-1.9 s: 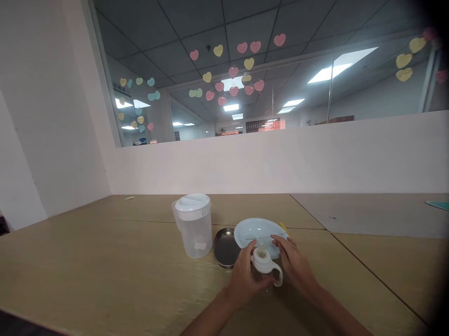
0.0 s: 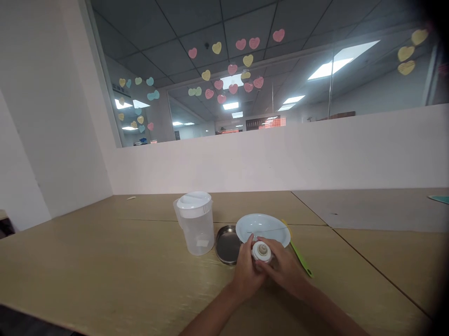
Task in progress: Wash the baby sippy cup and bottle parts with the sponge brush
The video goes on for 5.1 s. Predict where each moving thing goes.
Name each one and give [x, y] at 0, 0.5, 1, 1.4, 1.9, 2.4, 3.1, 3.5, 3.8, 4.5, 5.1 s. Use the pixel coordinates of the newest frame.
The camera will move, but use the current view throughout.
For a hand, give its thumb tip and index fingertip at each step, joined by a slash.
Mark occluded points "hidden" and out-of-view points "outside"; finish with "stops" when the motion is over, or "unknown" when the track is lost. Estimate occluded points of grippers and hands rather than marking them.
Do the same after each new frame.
white screw collar ring: [262, 251] [284, 217] [277, 223] [273, 226] [273, 228] [275, 227] [273, 236] [269, 241] stops
translucent silicone nipple: [262, 248] [285, 217] [277, 222] [274, 225] [275, 222] [280, 224] hidden hidden hidden hidden hidden
clear plastic pitcher with white lid: [196, 223] [196, 223] [196, 223] [196, 223] [196, 223] [196, 223] [195, 217] [197, 217] [205, 218] [213, 220] [213, 220]
left hand: [268, 265]/[253, 236] [269, 268]/[252, 235] [267, 267]/[253, 236] [267, 268]/[255, 236] [267, 267]/[255, 237] [267, 266]/[255, 236] [208, 225]/[179, 220] [208, 225]/[179, 222] [210, 228]/[190, 217] [216, 232]/[209, 217] [217, 232]/[212, 217]
right hand: [261, 260]/[257, 242] [277, 220]/[286, 208] [270, 226]/[276, 216] [270, 229]/[272, 219] [267, 229]/[270, 221] [274, 231]/[275, 223] [273, 236]/[274, 220] [274, 240]/[271, 232] [275, 243]/[271, 243] [269, 250]/[263, 247] [269, 252]/[263, 249]

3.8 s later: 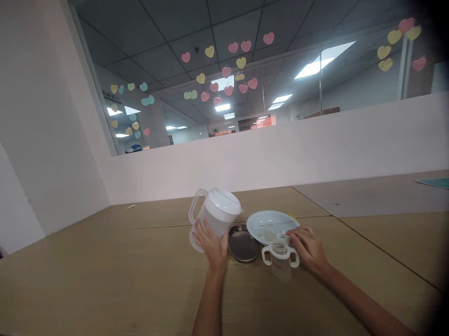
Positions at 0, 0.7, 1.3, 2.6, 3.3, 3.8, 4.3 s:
clear plastic pitcher with white lid: [215, 219] [223, 220] [224, 220] [226, 215] [240, 224] [232, 216] [211, 217]
left hand: [225, 228]/[204, 219] [230, 232]/[222, 217] [232, 231]/[225, 216] [236, 231]/[208, 219] [241, 239]/[231, 228] [239, 233]/[215, 219] [225, 226]/[195, 222]
right hand: [292, 236]/[286, 237] [287, 244]/[279, 242] [287, 245]/[279, 243] [286, 245]/[279, 242] [286, 245]/[278, 242] [286, 245]/[278, 242] [288, 243]/[283, 240]

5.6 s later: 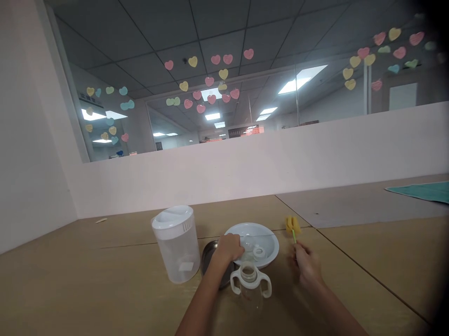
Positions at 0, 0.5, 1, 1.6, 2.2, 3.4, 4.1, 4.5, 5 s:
clear dome cap: [248, 246] [248, 246] [248, 246] [248, 246] [248, 246] [248, 246] [240, 224] [235, 224] [216, 216]
thin straw with white weight ball: hidden [238, 247] [225, 224] [223, 217] [226, 233] [212, 268] [199, 269] stops
yellow sponge brush with green handle: [295, 238] [271, 225] [254, 247] [266, 231] [261, 224] [264, 234] [268, 231] [256, 237] [257, 229]
left hand: [238, 247]/[240, 247] [242, 232]/[243, 220] [230, 212]/[222, 203] [228, 208]/[212, 197] [235, 219]/[219, 196] [218, 247]/[219, 238] [239, 231]/[240, 221] [235, 213]/[238, 222] [217, 223]/[221, 209]
right hand: [294, 243]/[292, 240] [279, 239]/[275, 236] [269, 255]/[260, 249] [278, 244]/[276, 241] [276, 244]/[270, 236] [278, 244]/[275, 242] [281, 241]/[278, 240] [273, 252]/[268, 244] [274, 246]/[271, 239]

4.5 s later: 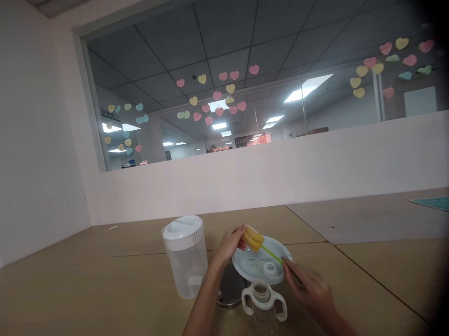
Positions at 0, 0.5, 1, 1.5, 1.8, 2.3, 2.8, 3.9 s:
clear dome cap: [246, 237] [226, 227] [226, 258] [227, 263] stops
translucent silicone nipple: [255, 265] [255, 265] [255, 265] [255, 265] [252, 260] [243, 230] [243, 230] [278, 256]
yellow sponge brush with green handle: [268, 251] [269, 243] [271, 243] [273, 243] [273, 245] [276, 246] [298, 236] [281, 234]
left hand: [245, 225]/[248, 235] [228, 235]/[231, 220] [227, 268]/[232, 252] [252, 258]/[254, 256] [248, 252]/[250, 254] [240, 226]/[242, 231] [240, 226]/[242, 232] [277, 248]/[278, 249]
right hand: [287, 269]/[282, 260] [288, 262]/[284, 254] [289, 261]/[287, 256] [289, 260]/[287, 255] [290, 260]/[288, 256] [289, 260]/[287, 258] [306, 248]/[300, 253] [285, 254]/[285, 258]

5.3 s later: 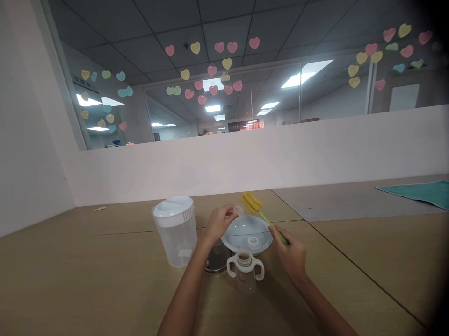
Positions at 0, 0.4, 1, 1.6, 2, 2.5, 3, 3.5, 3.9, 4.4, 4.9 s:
white screw collar ring: [253, 243] [253, 243] [253, 243] [253, 243] [247, 242] [240, 220] [231, 214] [233, 205] [228, 207] [216, 247] [216, 254]
translucent silicone nipple: [238, 211] [230, 208] [216, 247] hidden hidden hidden [217, 253] [217, 253] [217, 253] hidden hidden
yellow sponge brush with green handle: [264, 217] [265, 218] [264, 219] [265, 217] [265, 216] [264, 217] [260, 220] [264, 218] [254, 226] [258, 223] [259, 221]
left hand: [239, 215]/[239, 212] [230, 213]/[229, 209] [217, 253]/[217, 249] [243, 234]/[250, 233] [247, 249]/[250, 240] [243, 229]/[239, 218] [234, 220]/[232, 209] [236, 210]/[232, 203] [228, 203]/[226, 215] [215, 255]/[216, 248] [226, 257]/[229, 241]
right hand: [270, 231]/[269, 228] [272, 229]/[272, 228] [272, 229]/[273, 229] [274, 228]/[273, 229] [274, 227]/[273, 229] [274, 229]/[273, 229] [270, 235]/[268, 230] [271, 233]/[271, 228] [266, 241]/[264, 237] [269, 237]/[268, 234] [270, 236]/[269, 233]

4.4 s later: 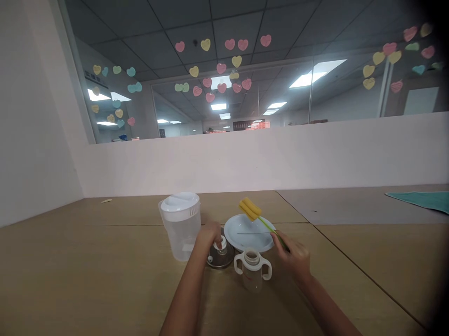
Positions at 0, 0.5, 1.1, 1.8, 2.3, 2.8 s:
clear sippy cup with white handles: [253, 270] [253, 270] [256, 252] [227, 209] [238, 213] [224, 212]
yellow sponge brush with green handle: [263, 221] [265, 219] [261, 185] [259, 204] [259, 208] [287, 203]
left hand: [220, 250]/[221, 244] [231, 252]/[234, 238] [250, 261]/[258, 233] [237, 221]/[235, 201] [243, 219]/[247, 205] [237, 219]/[244, 215]
right hand: [274, 236]/[273, 233] [275, 235]/[274, 232] [270, 193]/[270, 194] [273, 202]/[275, 206] [264, 206]/[266, 210] [296, 202]/[296, 204]

